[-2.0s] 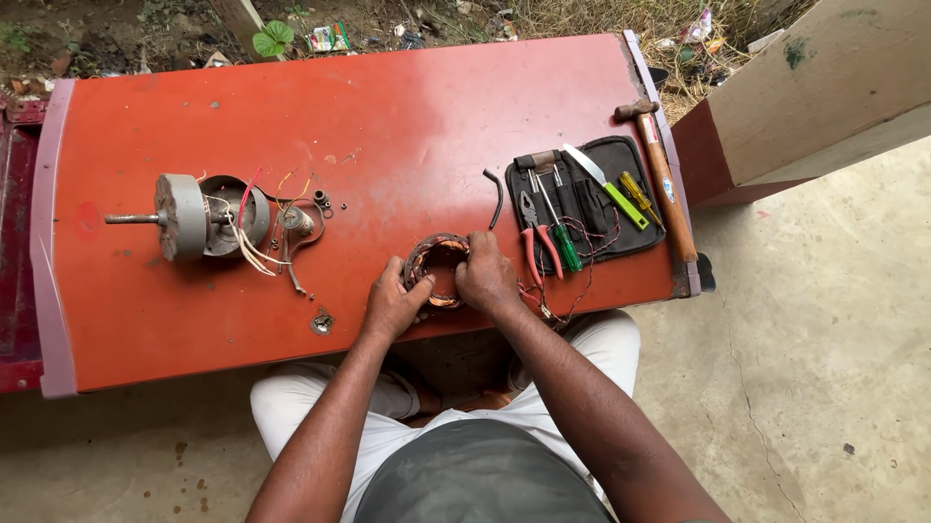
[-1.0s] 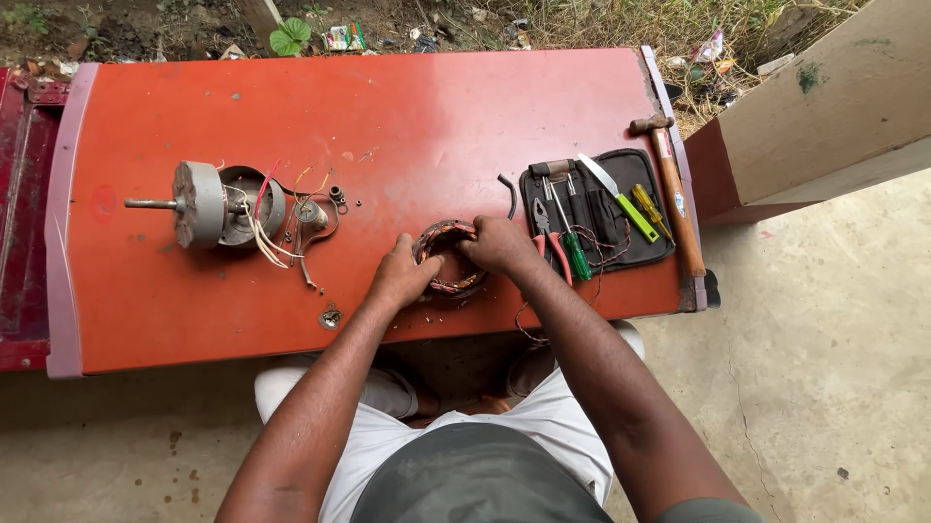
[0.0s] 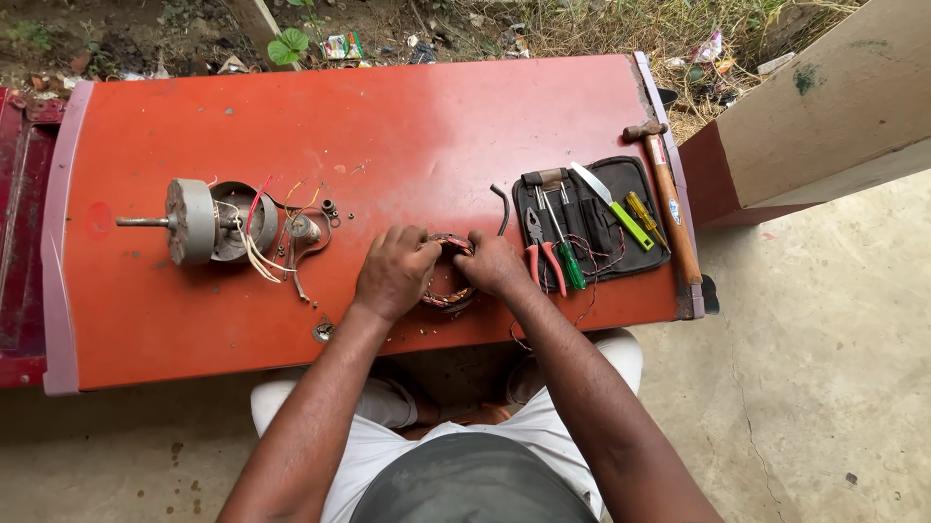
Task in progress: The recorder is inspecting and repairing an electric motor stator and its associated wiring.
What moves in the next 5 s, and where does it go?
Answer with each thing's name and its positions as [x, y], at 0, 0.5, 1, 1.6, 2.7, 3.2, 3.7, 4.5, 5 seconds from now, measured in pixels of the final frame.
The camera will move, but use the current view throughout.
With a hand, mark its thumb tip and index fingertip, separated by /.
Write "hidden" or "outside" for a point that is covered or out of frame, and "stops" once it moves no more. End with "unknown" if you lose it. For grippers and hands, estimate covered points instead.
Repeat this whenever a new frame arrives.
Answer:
copper-wound motor stator ring: [445, 272] [449, 275] [438, 278] [438, 275] [467, 292] [445, 281] [449, 272] stops
left hand: [431, 258]/[424, 243] [432, 261]/[429, 263] [394, 166]/[373, 139] [421, 264]/[405, 243] [441, 296]/[423, 283] [429, 281]/[419, 266] [429, 268]/[402, 251] [434, 266]/[410, 249] [434, 271]/[412, 255]
right hand: [460, 257]/[470, 245] [461, 259]/[469, 245] [457, 258]/[466, 247] [446, 265]/[471, 246] [476, 273]/[479, 265] [463, 268]/[471, 256] [460, 267]/[486, 263] [463, 261]/[484, 265] [454, 263]/[484, 248]

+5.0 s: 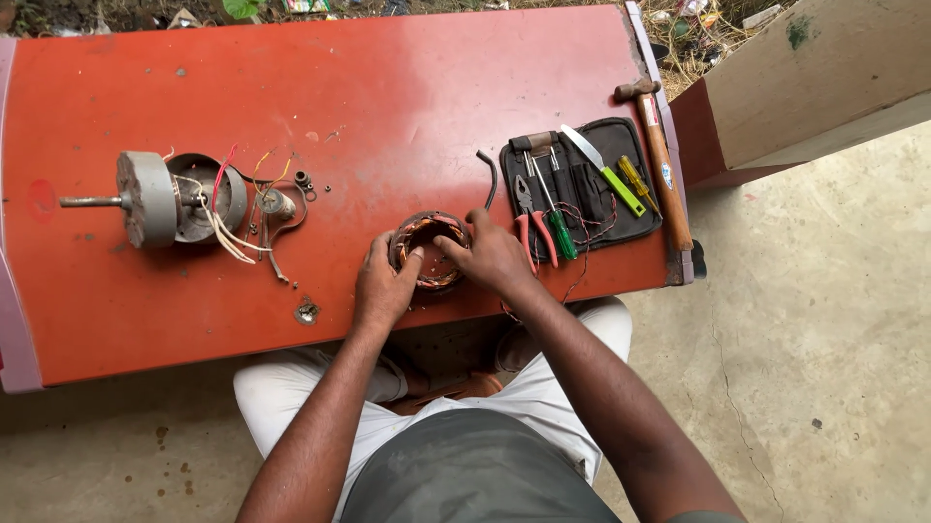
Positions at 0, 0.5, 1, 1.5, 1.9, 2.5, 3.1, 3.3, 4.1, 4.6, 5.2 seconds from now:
copper-wound motor stator ring: [432, 251] [434, 257] [433, 259] [436, 252] [432, 247] [442, 243] [440, 247] [417, 224] [365, 203] [346, 191] [346, 168]
left hand: [420, 254]/[395, 238] [415, 260]/[397, 236] [400, 260]/[381, 253] [417, 256]/[399, 246] [419, 247]/[397, 235] [425, 257]/[402, 230] [452, 293]/[445, 269] [429, 254]/[419, 236] [357, 193]/[361, 187] [335, 184]/[341, 167] [330, 170]/[339, 160]
right hand: [441, 246]/[472, 229] [449, 244]/[466, 233] [443, 257]/[475, 255] [454, 244]/[472, 235] [447, 243]/[469, 233] [464, 252]/[478, 231] [489, 250]/[488, 240] [483, 273]/[477, 260] [414, 296]/[388, 288] [425, 186]/[413, 169] [391, 328]/[374, 325]

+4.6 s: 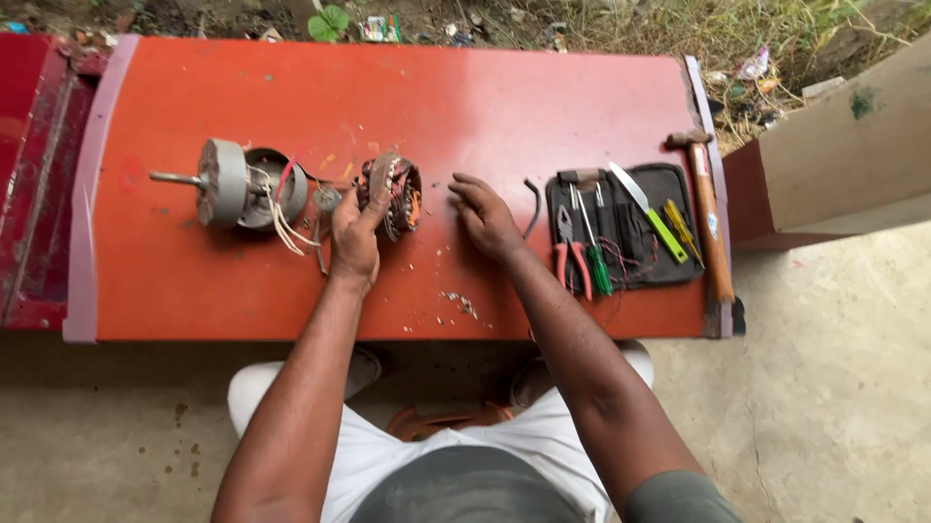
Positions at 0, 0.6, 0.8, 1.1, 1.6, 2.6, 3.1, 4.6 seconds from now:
copper-wound motor stator ring: [390, 196] [393, 174] [392, 191] [390, 213] [442, 267] [450, 259] stops
left hand: [381, 188]/[388, 175] [380, 174]/[388, 167] [373, 193]/[380, 174] [357, 210]/[368, 187] [391, 249]/[413, 259] [433, 255]/[423, 226] [443, 245]/[441, 225] [445, 231]/[440, 222]
right hand: [461, 202]/[452, 185] [413, 332]/[397, 328] [425, 372]/[410, 368] [398, 328]/[377, 314] [467, 267]/[476, 243] [470, 249]/[487, 228] [462, 238]/[461, 225] [463, 228]/[464, 216]

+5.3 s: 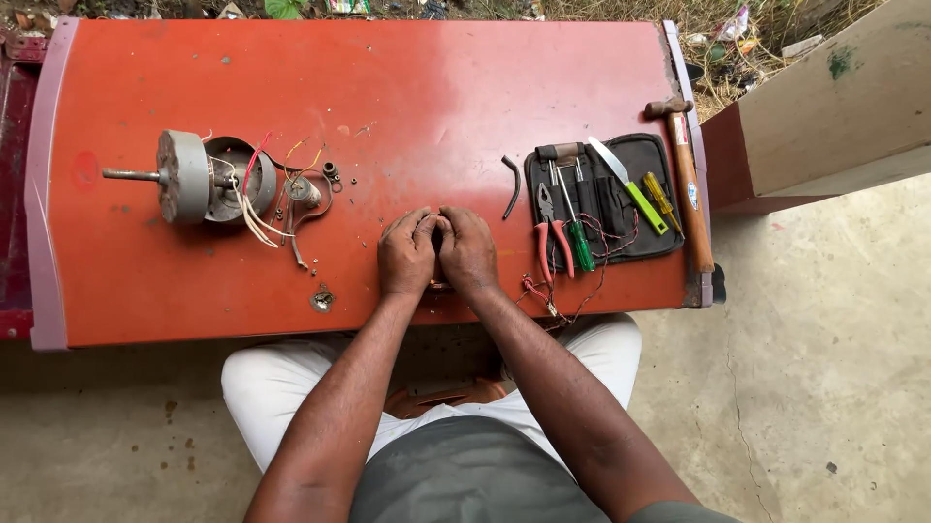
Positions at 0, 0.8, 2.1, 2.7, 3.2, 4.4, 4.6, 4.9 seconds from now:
left hand: [429, 217]/[425, 210] [425, 248]/[403, 224] [421, 220]/[415, 211] [423, 242]/[412, 220] [430, 227]/[425, 219] [419, 224]/[417, 213] [423, 236]/[413, 220] [424, 225]/[416, 213]
right hand: [442, 222]/[443, 211] [439, 228]/[443, 211] [440, 220]/[441, 204] [460, 225]/[468, 207] [448, 228]/[450, 213] [469, 228]/[478, 222] [455, 227]/[465, 206] [441, 224]/[443, 211]

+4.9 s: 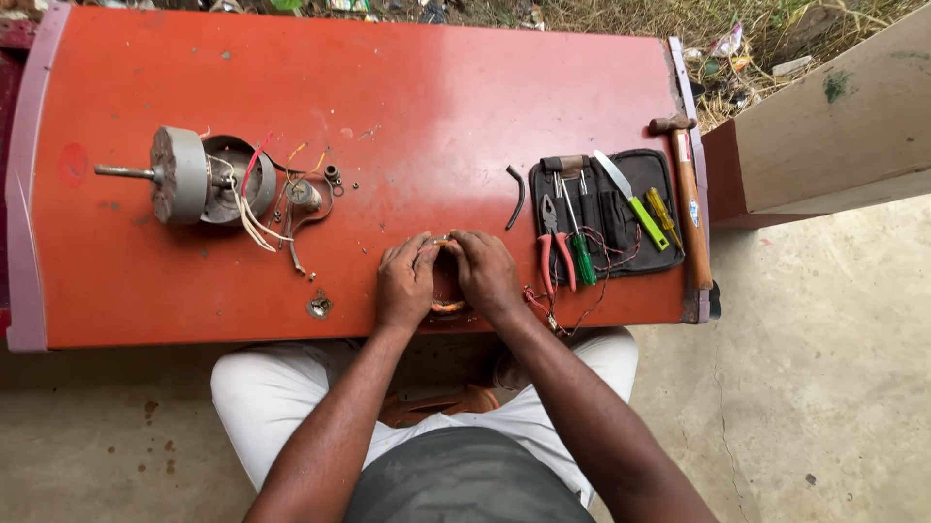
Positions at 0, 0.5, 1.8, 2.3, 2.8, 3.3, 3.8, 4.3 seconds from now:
left hand: [432, 247]/[424, 233] [423, 258]/[411, 240] [436, 251]/[424, 238] [419, 268]/[404, 247] [431, 247]/[423, 234] [433, 263]/[426, 241] [443, 285]/[433, 251] [417, 280]/[431, 261]
right hand: [449, 247]/[452, 233] [473, 255]/[490, 241] [453, 251]/[456, 235] [463, 261]/[479, 241] [456, 248]/[461, 234] [443, 258]/[448, 241] [464, 245]/[472, 232] [503, 269]/[510, 241]

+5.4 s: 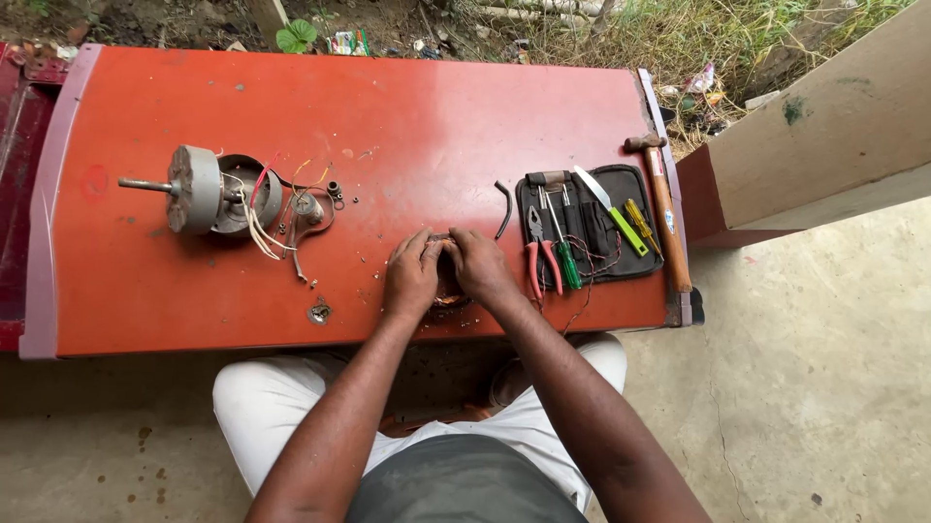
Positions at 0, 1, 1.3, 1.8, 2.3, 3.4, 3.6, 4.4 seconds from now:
right hand: [444, 245]/[451, 230] [452, 255]/[458, 233] [459, 241]/[461, 230] [454, 253]/[461, 229] [457, 240]/[463, 225] [460, 232]/[459, 224] [454, 251]/[458, 229] [455, 248]/[454, 235]

